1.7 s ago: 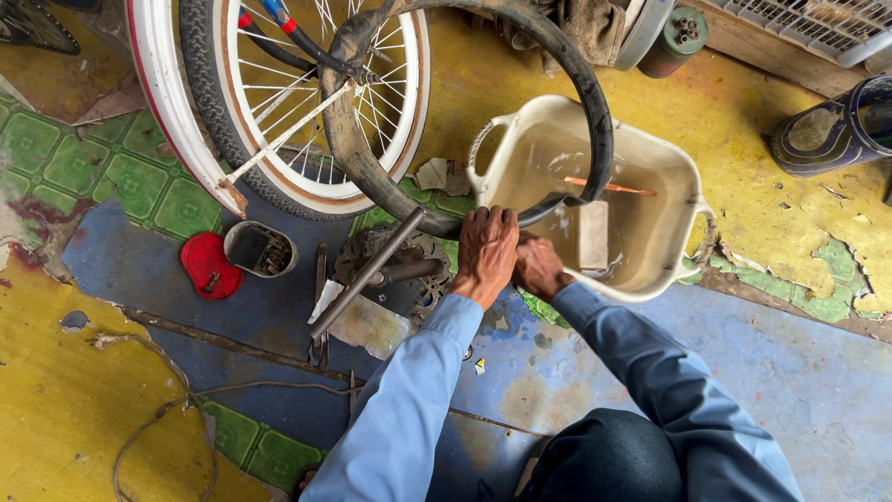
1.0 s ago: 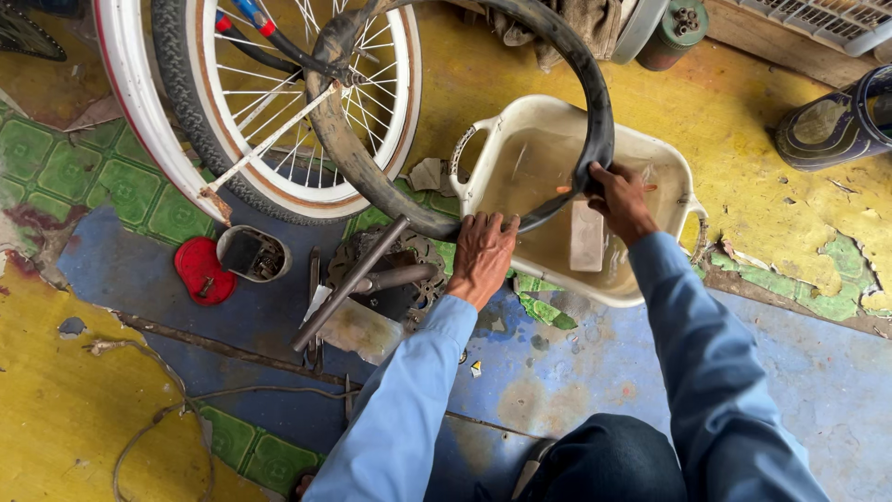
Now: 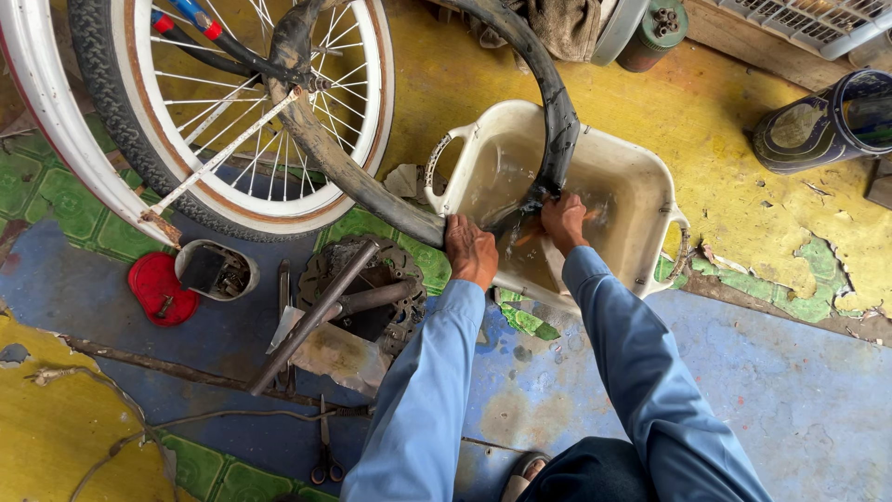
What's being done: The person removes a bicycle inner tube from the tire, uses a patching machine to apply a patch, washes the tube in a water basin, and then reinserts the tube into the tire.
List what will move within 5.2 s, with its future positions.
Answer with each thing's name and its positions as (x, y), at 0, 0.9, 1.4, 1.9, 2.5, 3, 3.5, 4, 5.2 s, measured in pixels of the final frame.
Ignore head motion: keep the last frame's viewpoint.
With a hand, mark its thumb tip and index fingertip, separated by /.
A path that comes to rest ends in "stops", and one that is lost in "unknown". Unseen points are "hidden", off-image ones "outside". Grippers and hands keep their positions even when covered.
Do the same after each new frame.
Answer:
black bicycle inner tube: (537, 198) (543, 201) (544, 202) (552, 204) (545, 208) (549, 208) (553, 208) (547, 210) (532, 209)
left hand: (487, 240)/(473, 241) (488, 234)/(481, 254) (517, 242)/(504, 230) (498, 237)/(492, 231) (506, 235)/(498, 232) (531, 237)/(507, 237) (519, 232)/(503, 244) (504, 241)/(500, 230) (533, 223)/(504, 231)
right hand: (540, 180)/(546, 188) (530, 191)/(524, 200) (528, 188)/(530, 205) (536, 193)/(541, 211) (523, 201)/(522, 212) (528, 202)/(529, 214) (531, 198)/(540, 208) (523, 210)/(521, 219) (526, 220)/(518, 228)

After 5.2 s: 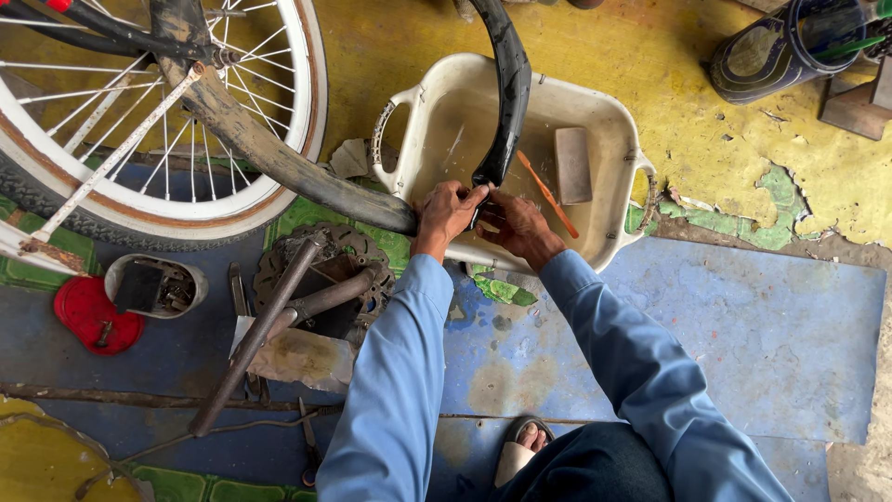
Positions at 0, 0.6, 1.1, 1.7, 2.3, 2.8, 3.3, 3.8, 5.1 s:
black bicycle inner tube: (492, 170) (491, 180) (506, 182) (506, 174) (510, 176) (501, 174) (503, 178) (511, 181) (500, 176)
left hand: (495, 185)/(465, 197) (484, 191)/(473, 197) (491, 195)/(478, 201) (489, 201)/(475, 196) (490, 194)/(478, 187) (491, 192)/(482, 194) (488, 189)/(480, 186) (475, 220)/(466, 200) (494, 200)/(466, 205)
right hand: (487, 182)/(479, 192) (479, 194)/(486, 210) (502, 193)/(507, 201) (502, 174)/(494, 173) (504, 181)/(498, 184) (489, 181)/(488, 191) (499, 187)/(497, 194) (493, 190)/(491, 197) (508, 157)/(496, 160)

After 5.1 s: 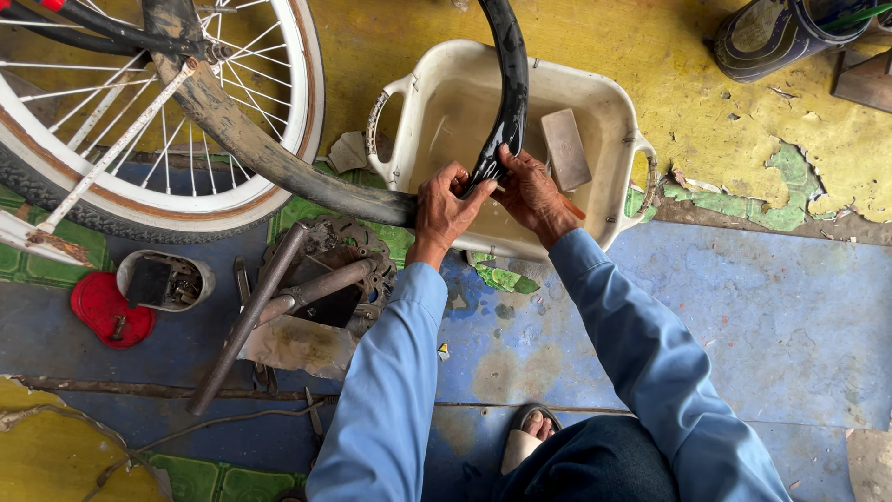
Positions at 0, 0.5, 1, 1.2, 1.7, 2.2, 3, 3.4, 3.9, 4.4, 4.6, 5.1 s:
black bicycle inner tube: (495, 159) (491, 155) (494, 159) (498, 159) (479, 157) (480, 159) (386, 139) (413, 154) (456, 171) stops
white plastic basin: (513, 151) (513, 151) (513, 151) (513, 151) (513, 151) (513, 151) (513, 151) (508, 152) (523, 144) (583, 120) (609, 110) (661, 94)
left hand: (490, 183)/(463, 189) (479, 177)/(466, 177) (485, 183)/(478, 193) (487, 190)/(476, 193) (463, 201)/(446, 195) (453, 210)/(439, 204) (336, 171)/(300, 153) (416, 195)/(387, 196) (428, 196)/(425, 201) (490, 172)/(490, 161) (514, 160)/(513, 150) (563, 139)/(552, 127)
right hand: (501, 139)/(490, 142) (492, 143)/(489, 152) (501, 141)/(489, 151) (489, 130)/(487, 147) (502, 145)/(473, 148) (478, 158)/(471, 157) (550, 145)/(546, 148) (604, 165)/(654, 149) (624, 146)/(664, 129) (685, 124)/(723, 109) (709, 117)/(747, 101) (751, 97)/(793, 85)

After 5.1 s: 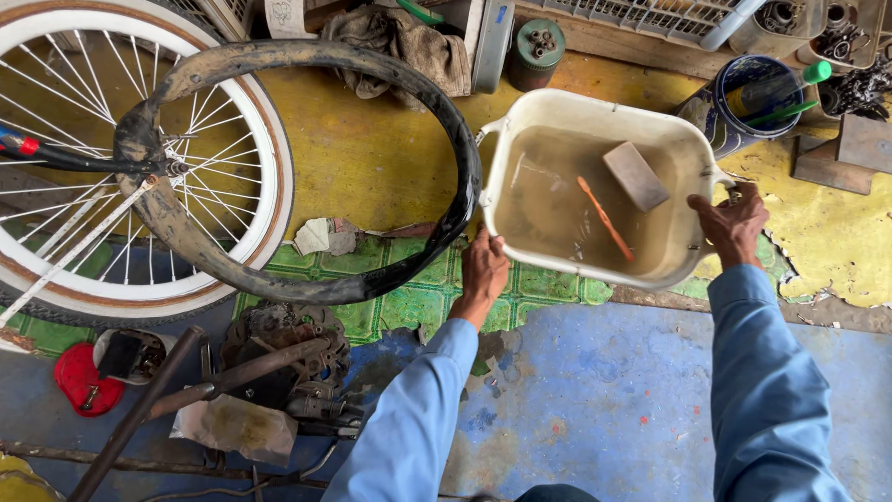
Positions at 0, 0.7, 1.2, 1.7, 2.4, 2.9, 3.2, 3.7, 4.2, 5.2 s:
foil sheet with yellow printed back: (236, 428) (236, 428) (236, 428) (236, 428) (236, 428) (235, 427) (219, 428) (194, 445) (201, 434) (222, 403)
metal pliers: (332, 421) (332, 421) (332, 421) (332, 421) (332, 421) (328, 431) (310, 426) (324, 394) (315, 400) (315, 392)
left hand: (499, 234)/(492, 221) (508, 248)/(495, 242) (537, 239)/(541, 237) (545, 332)/(541, 313) outside (231, 455)/(234, 454) (207, 442)/(204, 447) (173, 446)/(173, 458) (187, 432)/(189, 430) (211, 405)/(211, 394)
right hand: (684, 195)/(726, 183) (565, 227)/(576, 216) (539, 253)/(529, 243) (673, 231)/(660, 227) (394, 335)/(386, 330) (326, 459)/(332, 423) (301, 445)/(309, 431) (317, 411)/(322, 394) (318, 416)/(312, 386) (325, 407)/(323, 388)

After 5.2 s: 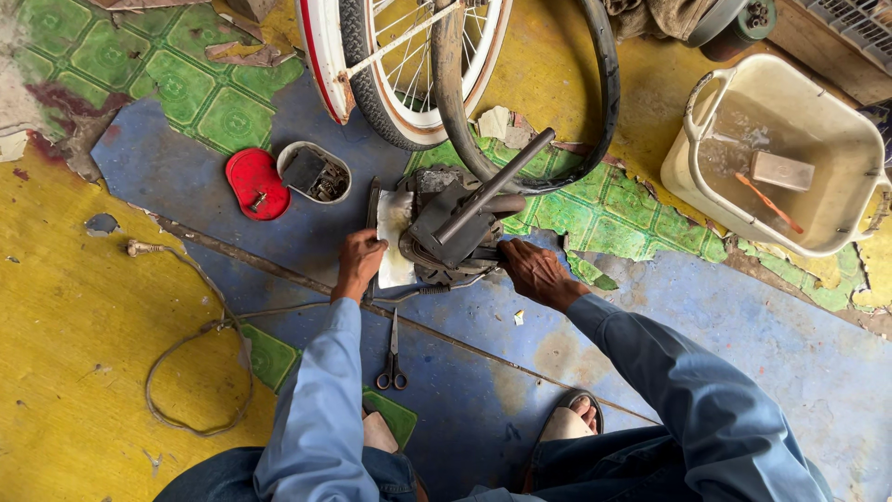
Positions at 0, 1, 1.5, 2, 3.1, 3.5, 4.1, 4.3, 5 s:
foil sheet with yellow printed back: (394, 240) (380, 214) (393, 218) (426, 251) (471, 224) (458, 218) (459, 220) (458, 221) (466, 226)
dark rectangular block: (452, 226) (452, 226) (452, 226) (452, 226) (416, 228) (353, 225) (409, 223) (410, 224) (439, 235)
left hand: (389, 238)/(384, 230) (368, 218)/(358, 210) (364, 235)/(366, 232) (422, 270)/(422, 262) (426, 269)/(377, 215) (369, 259)/(310, 231) (427, 266)/(368, 224) (425, 269)/(369, 226) (439, 279)/(395, 221)
right hand: (501, 266)/(503, 250) (498, 268)/(500, 251) (505, 242)/(514, 236) (481, 243)/(484, 246) (513, 239)/(514, 247) (500, 230)/(503, 234) (495, 235)/(499, 240) stops

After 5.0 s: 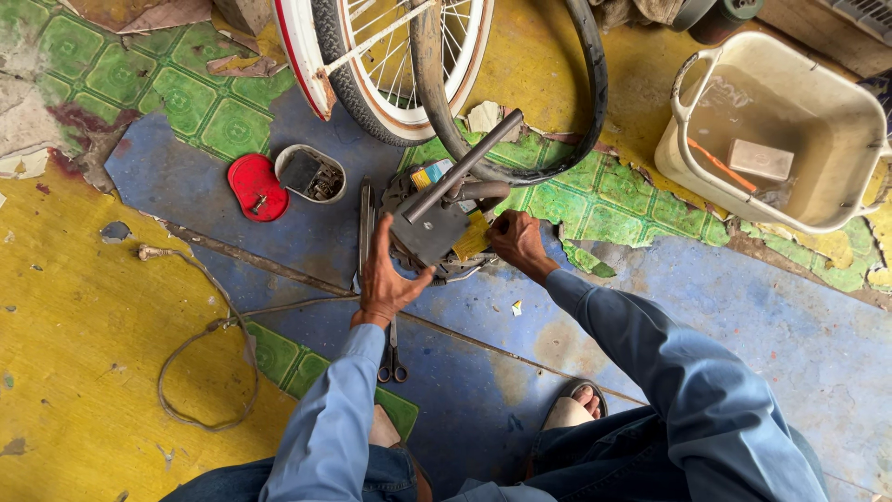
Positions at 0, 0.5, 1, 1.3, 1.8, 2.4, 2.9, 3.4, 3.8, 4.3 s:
dark rectangular block: (429, 226) (446, 205) stops
grey power cord: (231, 321) (231, 321) (231, 321) (229, 319) (259, 321) (271, 271) (259, 266) (255, 260) (269, 255) (281, 218)
black-handled scissors: (393, 353) (393, 353) (393, 353) (393, 353) (393, 353) (393, 353) (377, 346) (338, 285) (327, 277) (327, 277)
left hand: (431, 268)/(385, 213) (436, 248)/(401, 183) (365, 255)/(357, 240) (355, 308)/(341, 282) (361, 314)/(367, 310) (369, 260)/(369, 259) (335, 261)/(311, 229) (273, 291)/(230, 278) (251, 257)/(251, 262) (242, 246)/(241, 241)
right hand: (489, 228)/(495, 232) (487, 227)/(489, 226) (498, 217)/(506, 217) (498, 225)/(509, 231) (446, 297)/(445, 277) (417, 314)/(406, 304) (405, 337)/(400, 334) (357, 305)/(371, 287) (372, 289)/(368, 287) (334, 256)/(336, 238)

